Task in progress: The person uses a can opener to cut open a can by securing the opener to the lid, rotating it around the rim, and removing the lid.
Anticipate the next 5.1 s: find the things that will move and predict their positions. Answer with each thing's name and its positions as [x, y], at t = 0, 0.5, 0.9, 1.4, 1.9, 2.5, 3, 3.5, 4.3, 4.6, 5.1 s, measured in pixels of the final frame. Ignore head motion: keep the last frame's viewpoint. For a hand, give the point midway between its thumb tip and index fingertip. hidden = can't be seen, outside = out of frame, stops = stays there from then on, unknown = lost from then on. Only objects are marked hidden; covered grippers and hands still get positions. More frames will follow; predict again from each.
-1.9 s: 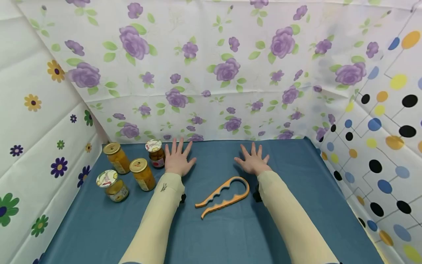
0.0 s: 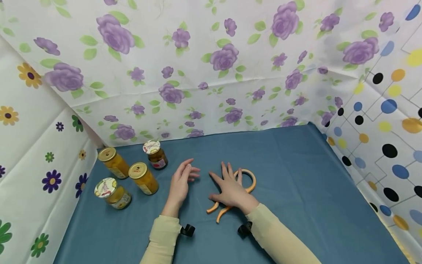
orange jar opener: [235, 192] [242, 193] [246, 187] [247, 187] [249, 189] [246, 184] [249, 169] [255, 150] [268, 143] stops
left hand: [190, 160] [190, 159] [191, 158] [190, 158] [189, 157] [187, 156] [187, 156] [184, 154] [138, 155] [121, 165] [136, 167]
right hand: [207, 182] [222, 189] [250, 188] [254, 192] [261, 200] [262, 191] [257, 181] [245, 162] [249, 153] stops

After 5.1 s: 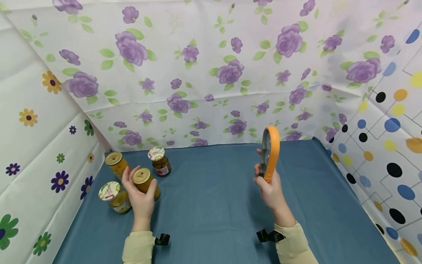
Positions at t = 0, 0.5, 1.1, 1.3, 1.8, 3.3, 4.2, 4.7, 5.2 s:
orange jar opener: [269, 155] [266, 155] [269, 156] [264, 155] [230, 162] [205, 172] [210, 175] [214, 177] [219, 181]
glass jar of orange puree: [147, 186] [146, 185] [146, 185] [146, 185] [162, 182] [210, 185] [213, 188] [217, 190] [221, 193]
gold metal jar lid: [141, 176] [141, 176] [141, 175] [141, 175] [159, 172] [211, 174] [215, 176] [219, 179] [223, 183]
left hand: [140, 171] [150, 175] [151, 175] [151, 175] [169, 173] [216, 179] [220, 182] [223, 185] [228, 188]
right hand: [253, 163] [252, 163] [250, 164] [249, 165] [241, 162] [218, 171] [224, 180] [230, 185] [234, 185]

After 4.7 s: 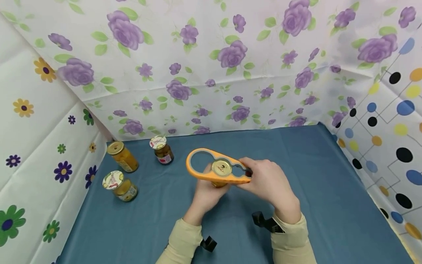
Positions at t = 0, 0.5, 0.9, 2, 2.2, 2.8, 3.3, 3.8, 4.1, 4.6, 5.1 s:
orange jar opener: [217, 166] [222, 171] [223, 173] [241, 153] [247, 151] [262, 152] [269, 150] [271, 150] [270, 151] stops
glass jar of orange puree: [220, 179] [225, 181] [228, 183] [228, 178] [228, 178] [233, 169] [241, 155] [245, 154] stops
gold metal jar lid: [222, 168] [226, 172] [228, 174] [246, 155] [251, 153] [266, 154] [273, 152] [274, 152] [274, 153] stops
left hand: [226, 174] [231, 177] [233, 181] [232, 178] [232, 177] [236, 166] [242, 152] [246, 151] [246, 152] [245, 153] [244, 156]
right hand: [233, 174] [237, 174] [240, 176] [255, 163] [259, 162] [273, 164] [278, 163] [280, 163] [279, 163] stops

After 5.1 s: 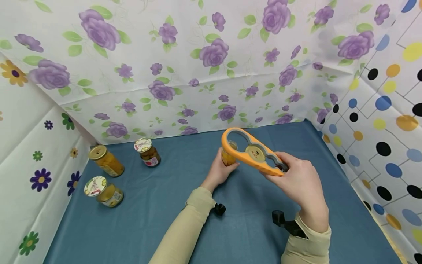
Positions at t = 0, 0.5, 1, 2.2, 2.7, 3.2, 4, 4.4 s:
orange jar opener: [252, 152] [251, 153] [248, 154] [227, 172] [226, 176] [230, 171] [257, 141] [256, 138]
gold metal jar lid: [255, 153] [254, 155] [251, 156] [231, 174] [228, 177] [227, 173] [234, 179] [234, 181]
left hand: [231, 155] [229, 154] [212, 151] [225, 166] [224, 169] [225, 167] [234, 175] [237, 177]
right hand: [261, 163] [261, 164] [258, 165] [241, 175] [239, 175] [244, 171] [262, 153] [262, 150]

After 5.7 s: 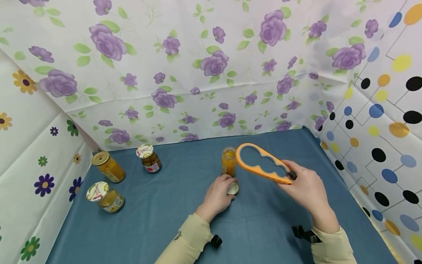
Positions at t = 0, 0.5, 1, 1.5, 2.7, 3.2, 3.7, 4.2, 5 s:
orange jar opener: [263, 164] [263, 163] [263, 165] [262, 164] [254, 165] [254, 167] [251, 169] [253, 170] [239, 164]
dark jar with white patterned lid: [149, 158] [149, 158] [149, 158] [149, 158] [149, 158] [148, 158] [148, 157] [148, 158] [166, 162]
left hand: [233, 187] [233, 187] [233, 186] [231, 185] [151, 160] [145, 155] [153, 154] [153, 155] [171, 160]
right hand: [274, 171] [274, 171] [274, 172] [272, 171] [265, 171] [265, 172] [262, 174] [263, 174] [250, 167]

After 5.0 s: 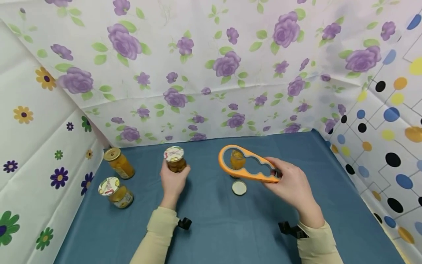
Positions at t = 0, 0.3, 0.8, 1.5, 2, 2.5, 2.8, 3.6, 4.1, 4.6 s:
orange jar opener: [249, 164] [235, 161] [225, 168] [230, 173] [235, 183] [228, 177] [230, 179] [232, 178] [230, 177] [228, 171]
dark jar with white patterned lid: [175, 161] [206, 167] [225, 175] [232, 181] [238, 190] [233, 185] [234, 186] [233, 186] [232, 184] [229, 180]
left hand: [180, 158] [211, 164] [229, 172] [234, 180] [238, 190] [233, 186] [235, 187] [234, 188] [232, 186] [231, 183]
right hand: [259, 168] [247, 165] [235, 171] [242, 166] [246, 174] [237, 173] [241, 170] [242, 172] [243, 175] [237, 167]

